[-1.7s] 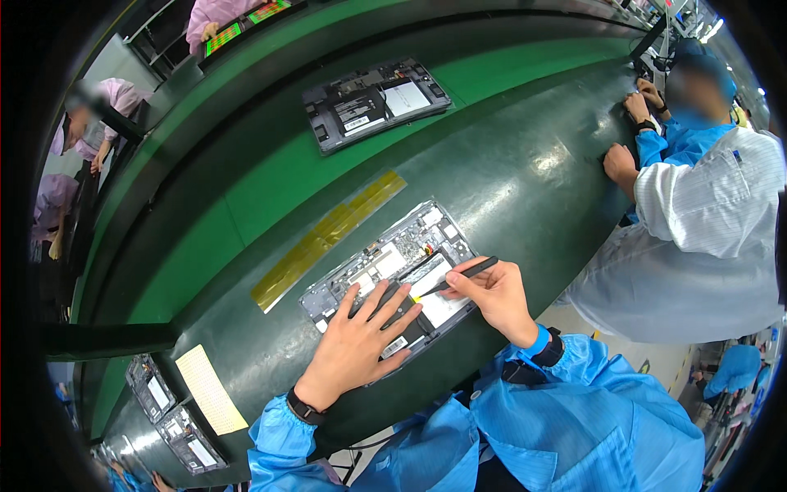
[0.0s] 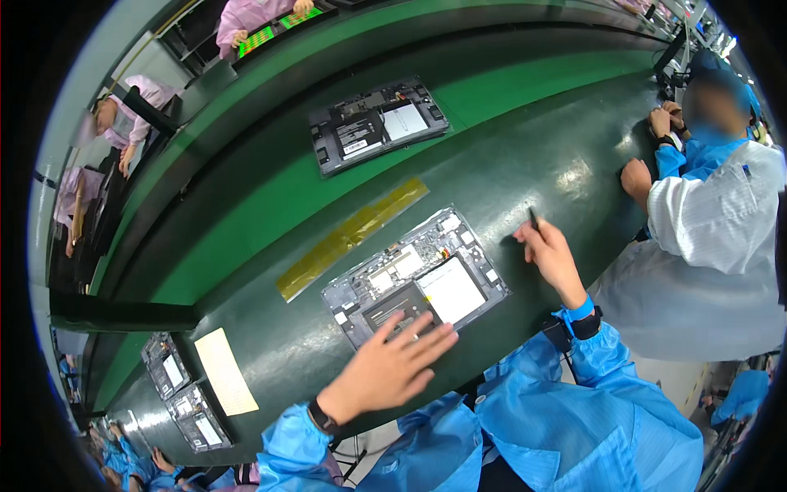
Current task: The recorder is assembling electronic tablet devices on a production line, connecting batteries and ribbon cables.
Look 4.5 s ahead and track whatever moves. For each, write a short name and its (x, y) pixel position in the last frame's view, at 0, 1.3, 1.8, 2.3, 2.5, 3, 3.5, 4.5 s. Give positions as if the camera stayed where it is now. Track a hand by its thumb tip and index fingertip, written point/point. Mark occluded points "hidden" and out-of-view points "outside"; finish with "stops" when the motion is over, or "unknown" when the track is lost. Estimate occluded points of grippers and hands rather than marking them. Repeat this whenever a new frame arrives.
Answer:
open tablet chassis with battery: (416, 283) (218, 232) (237, 214) stops
open tablet chassis with battery: (376, 124) (376, 124) (395, 105) (496, 184) (493, 273) (481, 288) (468, 299) (471, 313)
black tweezers: (535, 224) (471, 139) (432, 107) (539, 180) (554, 248) (598, 241) (538, 267) (515, 277)
left hand: (423, 369)/(439, 328) (170, 235)/(172, 245) (314, 141)/(318, 156) (388, 288)/(361, 271) (432, 345)/(402, 332) (492, 343)/(485, 302) (492, 338)/(490, 305) (497, 337)/(488, 311)
right hand: (528, 226)/(519, 231) (461, 141)/(455, 148) (422, 115)/(427, 123) (521, 181)/(517, 179) (541, 245)/(539, 243) (576, 235)/(562, 247) (523, 287)/(523, 263) (522, 289)/(512, 267)

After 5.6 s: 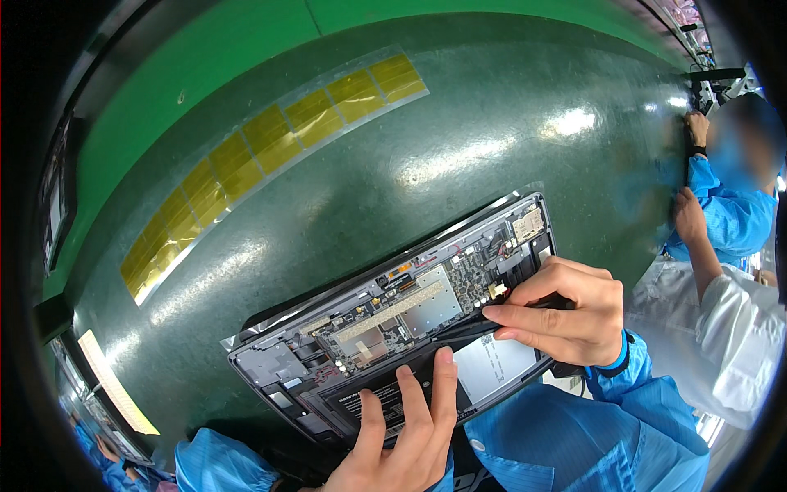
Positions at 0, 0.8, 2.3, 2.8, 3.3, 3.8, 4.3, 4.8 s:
black tweezers: (489, 323) (509, 311) (511, 309) stops
right hand: (497, 342)/(490, 311) (511, 324)/(516, 304) (501, 320)/(503, 308) (498, 310)/(498, 307) (495, 309)/(498, 308) (508, 307)/(509, 303) (500, 315)/(502, 303) (500, 312)/(506, 304)

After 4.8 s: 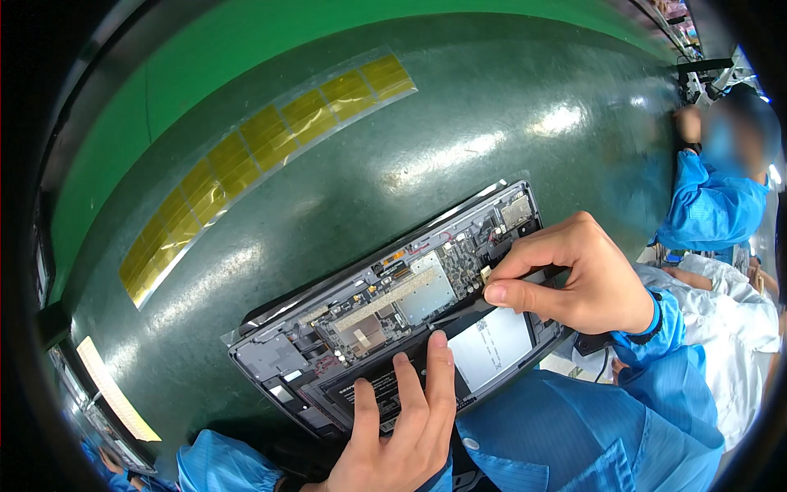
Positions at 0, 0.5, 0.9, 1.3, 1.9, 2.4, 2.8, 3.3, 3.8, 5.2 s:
open tablet chassis with battery: (393, 317) (392, 318) (390, 318) (392, 317) (394, 308) (390, 317) (390, 318) (392, 316) (395, 317) (396, 394)
black tweezers: (504, 290) (502, 291) (500, 291) (501, 290) (516, 282) (458, 248) (462, 238) (479, 352) (482, 354) (363, 61)
strip of yellow tape pieces: (248, 150) (248, 150) (248, 150) (248, 150) (248, 150) (248, 150) (248, 150) (248, 150) (248, 150) (247, 194)
left hand: (437, 398)/(429, 361) (438, 399)/(428, 362) (435, 398)/(424, 363) (437, 397)/(424, 363) (438, 407)/(427, 356) (432, 399)/(423, 354) (435, 398)/(427, 349) (435, 398)/(426, 348) (436, 401)/(428, 351) (284, 228)/(288, 155)
right hand: (491, 297)/(496, 289) (489, 295)/(492, 295) (484, 293)/(486, 294) (488, 292)/(491, 292) (489, 290)/(494, 289) (452, 316)/(457, 267) (443, 302)/(450, 266) (486, 315)/(449, 302) (496, 322)/(450, 304) (336, 61)/(343, 68)

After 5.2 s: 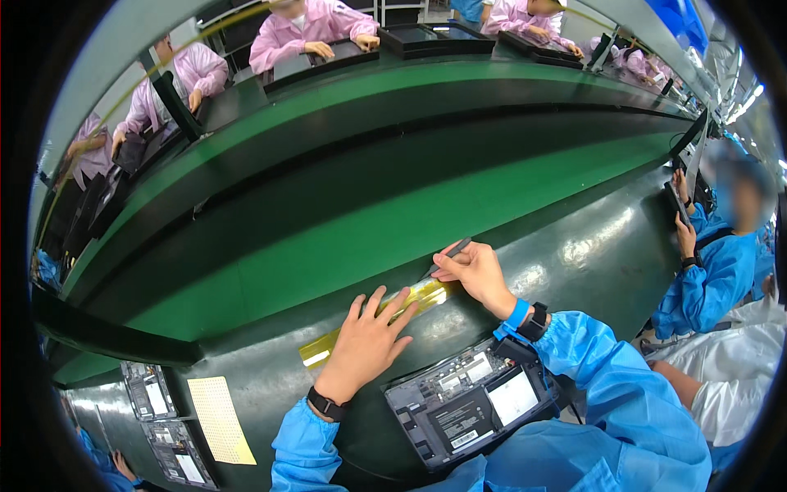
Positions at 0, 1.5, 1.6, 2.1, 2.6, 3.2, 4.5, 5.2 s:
black tweezers: (448, 257) (442, 271) (445, 271) (542, 308) (538, 384) (526, 382) (433, 268) (428, 271)
small yellow tape piece: hidden hidden hidden (492, 325) (503, 399) (490, 399) (494, 405) (494, 405)
left hand: (410, 338)/(415, 304) (410, 336)/(414, 303) (411, 336)/(415, 302) (400, 339)/(410, 300) (467, 443)/(490, 410) (469, 443)/(488, 406) (400, 340)/(407, 302) (399, 341)/(405, 303)
right hand: (435, 258)/(437, 259) (431, 274)/(433, 270) (433, 272)/(435, 269) (538, 306)/(535, 301) (537, 382)/(536, 375) (520, 383)/(518, 377) (425, 266)/(427, 266) (420, 272)/(421, 272)

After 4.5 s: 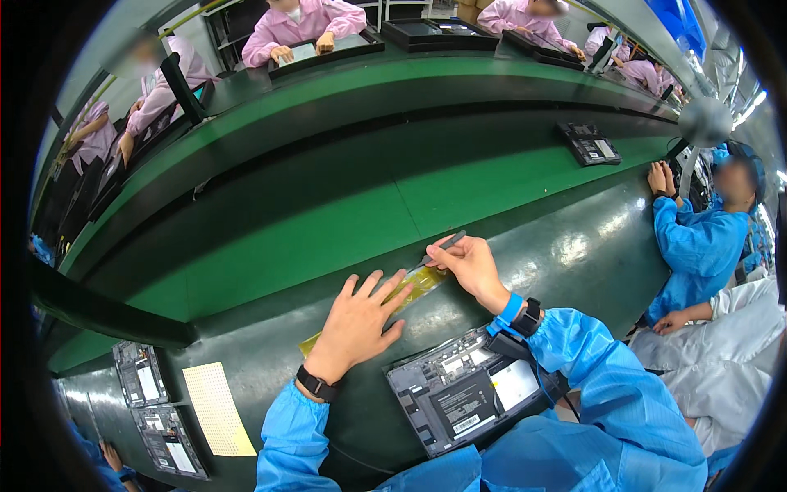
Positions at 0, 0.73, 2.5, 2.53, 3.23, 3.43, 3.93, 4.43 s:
open tablet chassis with battery: (467, 390) (467, 390) (467, 390) (470, 371) (458, 385) (459, 385) stops
black tweezers: (437, 252) (432, 255) (547, 279) (545, 280) (488, 301) (482, 304) stops
strip of yellow tape pieces: (375, 309) (374, 311) (370, 291) stops
small yellow tape piece: hidden hidden (531, 328) (531, 328) (506, 344) stops
left hand: (402, 322)/(411, 284) (402, 323)/(410, 285) (484, 381)/(474, 338) (502, 386)/(489, 346) (495, 387)/(508, 357) (498, 385)/(509, 356) (504, 383)/(510, 355) (505, 384)/(510, 357)
right hand: (429, 250)/(431, 251) (424, 255)/(425, 256) (548, 280)/(536, 254) (544, 281)/(532, 254) (490, 306)/(477, 288) (484, 309)/(469, 293) (483, 315)/(469, 295) (484, 318)/(470, 295)

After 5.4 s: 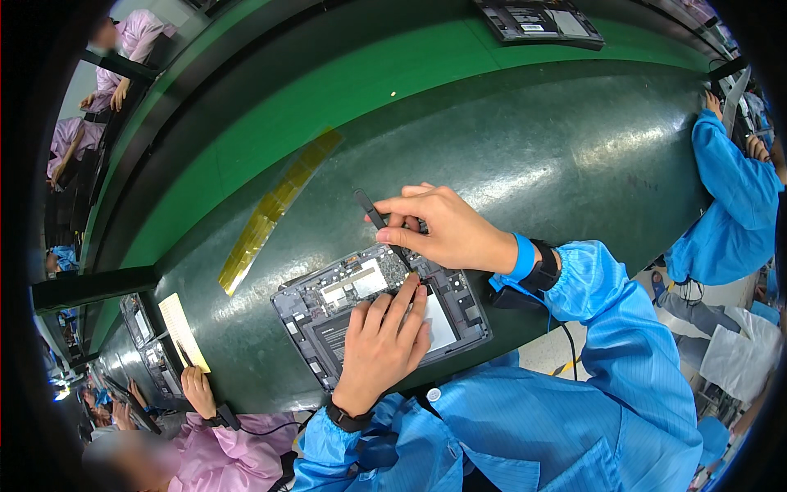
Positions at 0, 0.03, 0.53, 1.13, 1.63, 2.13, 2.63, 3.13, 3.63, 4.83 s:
open tablet chassis with battery: (382, 316) (382, 316) (383, 314) (380, 307) (381, 307) (380, 305) (386, 310) (386, 286) (248, 151) (248, 110)
open tablet chassis with battery: (540, 20) (540, 20) (540, 20) (540, 20) (540, 20) (540, 20) (540, 20) (540, 20) (540, 20) (492, 45)
black tweezers: (381, 228) (381, 228) (399, 189) (460, 252) (459, 252) (484, 199) (526, 218) (493, 240) (465, 153) (574, 67)
left hand: (419, 324)/(421, 290) (420, 324)/(421, 290) (423, 327)/(422, 290) (416, 326)/(421, 292) (415, 327)/(423, 292) (415, 283)/(406, 270) (411, 262)/(376, 231) (321, 296)/(315, 288) (179, 161)/(204, 162) (451, 54)/(402, 50)
right hand: (380, 243)/(372, 212) (380, 243)/(373, 212) (391, 203)/(385, 182) (459, 261)/(461, 247) (457, 266)/(457, 251) (477, 212)/(485, 195) (516, 209)/(508, 219) (472, 252)/(483, 238) (439, 147)/(432, 164) (566, 66)/(564, 60)

